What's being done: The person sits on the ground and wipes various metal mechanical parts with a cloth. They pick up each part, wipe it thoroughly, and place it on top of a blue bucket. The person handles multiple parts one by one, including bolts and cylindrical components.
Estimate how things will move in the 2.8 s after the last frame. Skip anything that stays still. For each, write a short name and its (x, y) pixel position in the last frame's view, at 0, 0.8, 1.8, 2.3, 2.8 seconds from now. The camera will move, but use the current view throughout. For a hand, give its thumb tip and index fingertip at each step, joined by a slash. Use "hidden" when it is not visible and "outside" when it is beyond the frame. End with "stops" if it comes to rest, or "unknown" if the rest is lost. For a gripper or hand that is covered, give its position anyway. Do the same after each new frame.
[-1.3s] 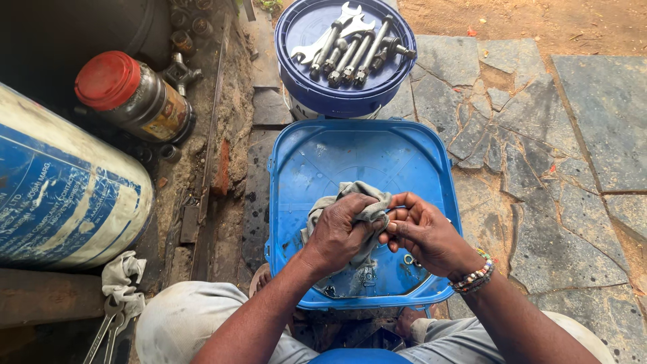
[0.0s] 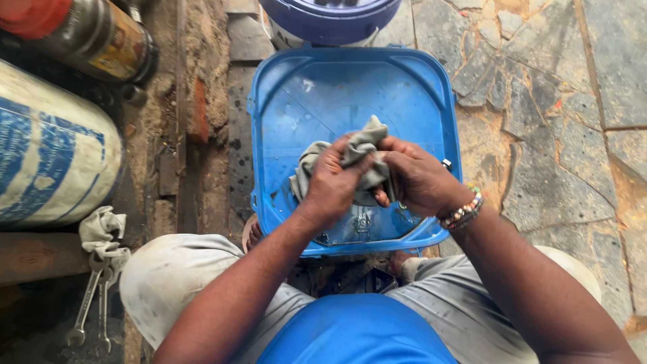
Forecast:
grey cloth rag: (349, 164) (338, 155) (315, 165) (311, 162) (328, 169)
short metal bolt-like part: hidden (454, 123) (325, 105) (266, 97) (280, 100)
left hand: (372, 154)/(377, 138) (334, 124)/(337, 116) (345, 199)/(339, 182) (345, 196)/(338, 179) (332, 167)/(336, 148)
right hand: (379, 157)/(360, 151) (446, 133)/(443, 112) (323, 91)/(310, 84) (294, 96)/(278, 87) (404, 124)/(404, 110)

